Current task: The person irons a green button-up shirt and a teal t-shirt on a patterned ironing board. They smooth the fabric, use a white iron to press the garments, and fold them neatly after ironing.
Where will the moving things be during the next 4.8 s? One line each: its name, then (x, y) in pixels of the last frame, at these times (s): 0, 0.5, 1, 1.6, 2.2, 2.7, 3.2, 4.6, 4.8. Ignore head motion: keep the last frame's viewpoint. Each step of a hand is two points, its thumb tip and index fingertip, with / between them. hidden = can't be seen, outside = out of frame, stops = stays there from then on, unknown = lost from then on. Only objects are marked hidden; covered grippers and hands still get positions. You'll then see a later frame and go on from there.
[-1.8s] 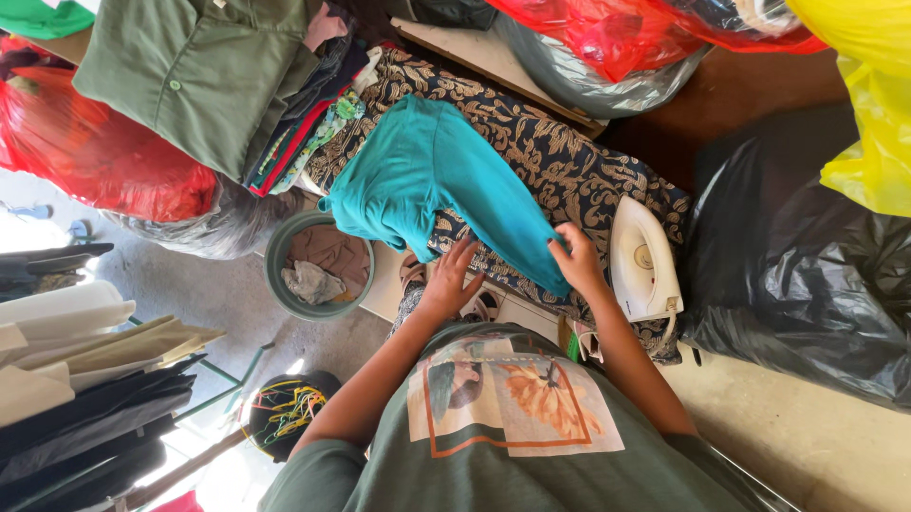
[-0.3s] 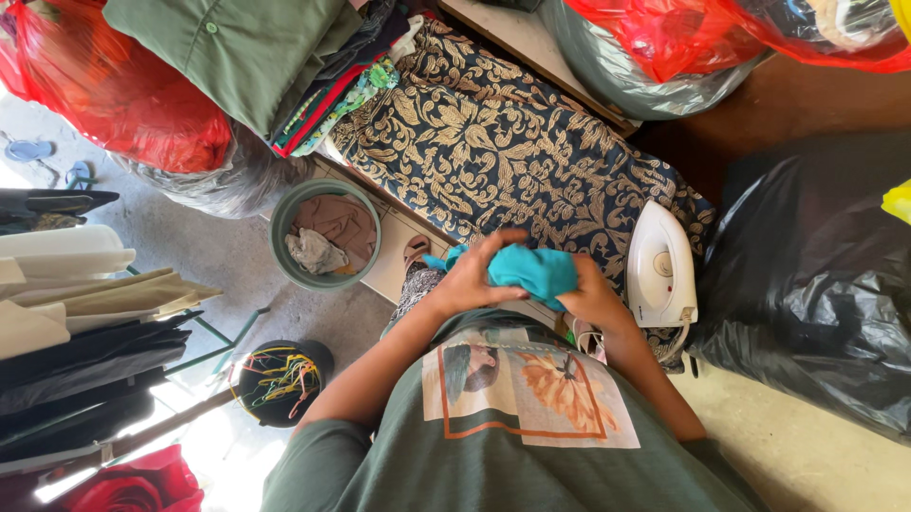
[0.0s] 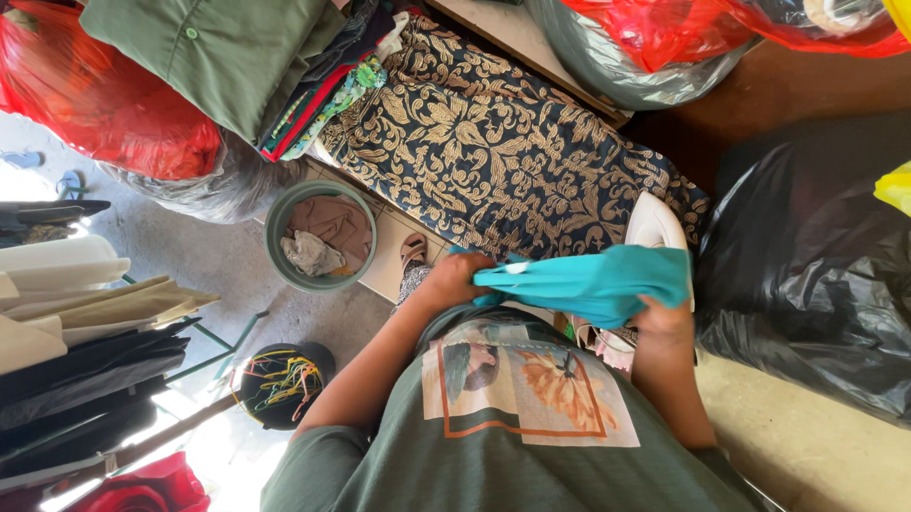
teal t-shirt: (591, 282) (552, 251) (560, 258) (628, 278) (725, 258) (710, 177) (641, 178) (596, 173) (594, 170)
left hand: (491, 291)/(493, 275) (445, 236)/(449, 217) (501, 272)/(506, 245) (495, 278)/(495, 261) (434, 150)/(434, 140) (420, 100)/(418, 94) (449, 100)/(443, 92) (430, 120)/(422, 102) (440, 127)/(432, 99)
right hand: (642, 287)/(644, 255) (620, 285)/(629, 261) (554, 280)/(547, 265) (675, 286)/(671, 270) (770, 327)/(777, 307) (763, 372)/(766, 351) (721, 305)/(736, 301) (588, 217)/(617, 204) (587, 218)/(616, 203)

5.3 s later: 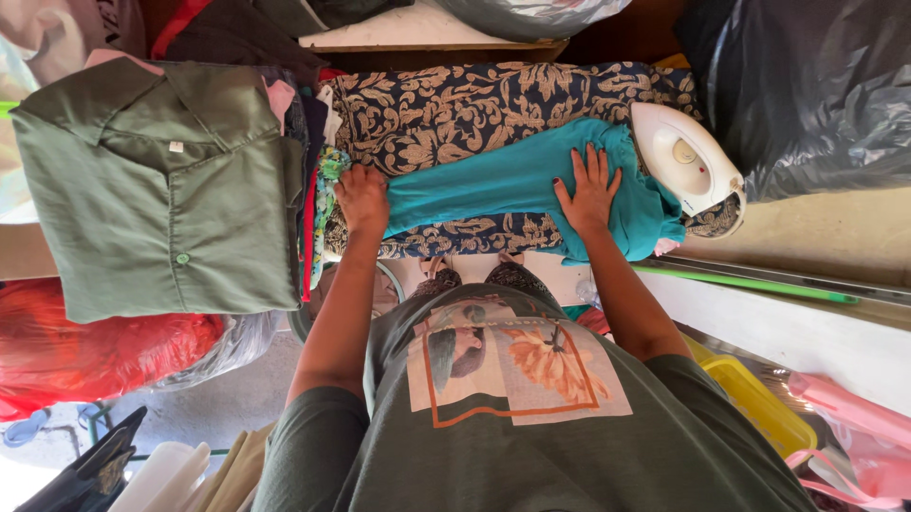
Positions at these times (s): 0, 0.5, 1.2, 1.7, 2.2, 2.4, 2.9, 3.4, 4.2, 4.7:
teal t-shirt: (534, 181) (546, 182) (578, 167) (572, 203) (572, 203) (572, 203) (495, 201) (498, 179) (524, 163) (550, 162)
white iron: (683, 158) (683, 158) (683, 158) (693, 158) (634, 156) (578, 191) (548, 185) (508, 180) (434, 157) (440, 172)
left hand: (381, 186)/(377, 178) (400, 208)/(385, 187) (380, 213)/(367, 213) (487, 219)/(477, 195) (549, 225)/(533, 196) (496, 226)/(481, 210) (400, 222)/(373, 228) (381, 211)/(374, 214) (388, 217)/(374, 214) (399, 207)/(383, 200)
right hand: (558, 182)/(575, 152) (595, 161)/(601, 139) (579, 181)/(594, 146) (671, 168)/(689, 129) (634, 155)/(634, 118) (579, 181)/(572, 157) (557, 185)/(540, 163) (519, 186)/(497, 166) (431, 157)/(412, 135) (446, 179)/(427, 150)

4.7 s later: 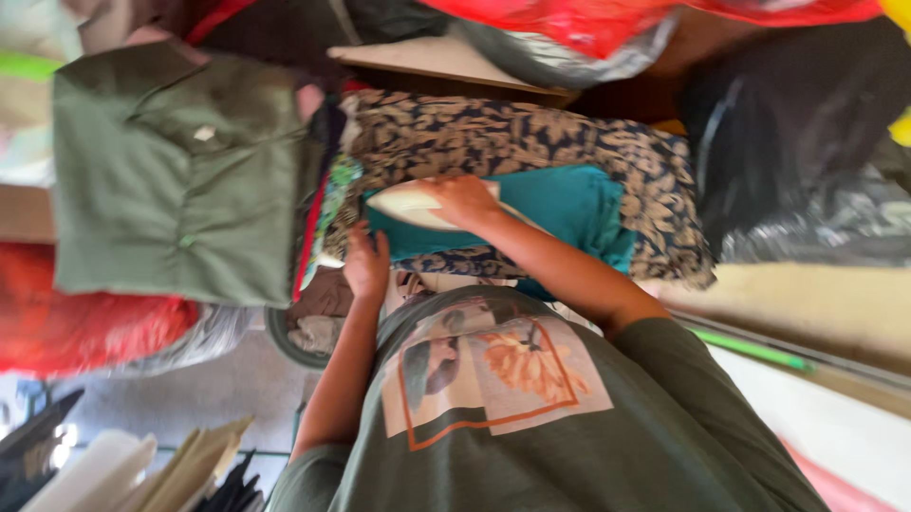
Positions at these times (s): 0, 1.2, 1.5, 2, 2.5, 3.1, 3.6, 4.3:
teal t-shirt: (534, 210) (476, 218) (476, 218) (476, 218) (467, 217) (441, 260) (469, 273) (440, 277)
white iron: (427, 203) (645, 221) stops
left hand: (382, 233)/(367, 224) (677, 328)/(699, 300) outside unknown
right hand: (434, 213)/(419, 183) (627, 223)/(630, 203) (592, 243)/(592, 224) (566, 270)/(571, 247) (552, 264)/(559, 259) (546, 301)/(538, 289) (537, 325)/(531, 304) (512, 303)/(505, 267)

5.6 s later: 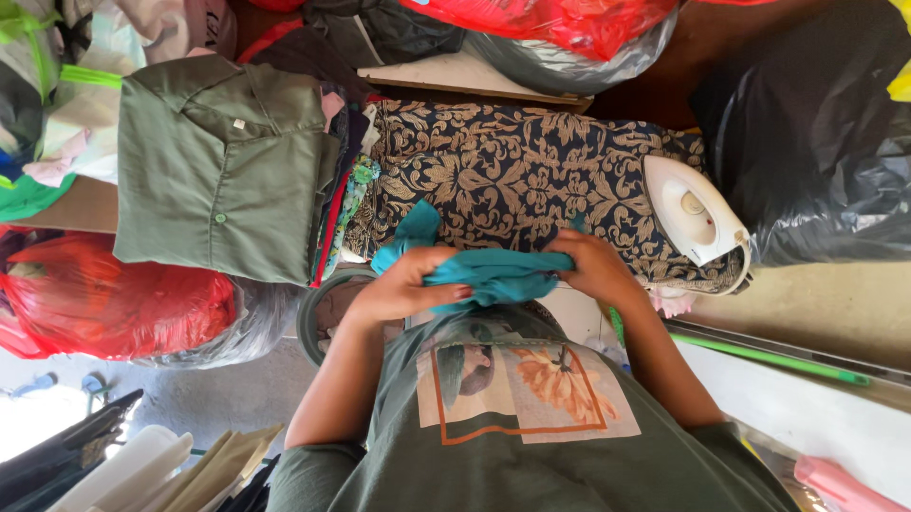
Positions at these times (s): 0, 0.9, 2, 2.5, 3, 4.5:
teal t-shirt: (491, 273) (427, 255) (443, 254) (535, 89) (499, 195) (510, 188)
left hand: (467, 293)/(474, 278) (424, 251)/(423, 223) (288, 164)/(274, 111) (293, 132)/(268, 88) (388, 283)/(388, 264) (386, 250)/(380, 238)
right hand: (557, 276)/(544, 254) (468, 268)/(465, 223) (755, 213)/(743, 193) (838, 214)/(849, 183) (636, 282)/(622, 266) (463, 262)/(455, 253)

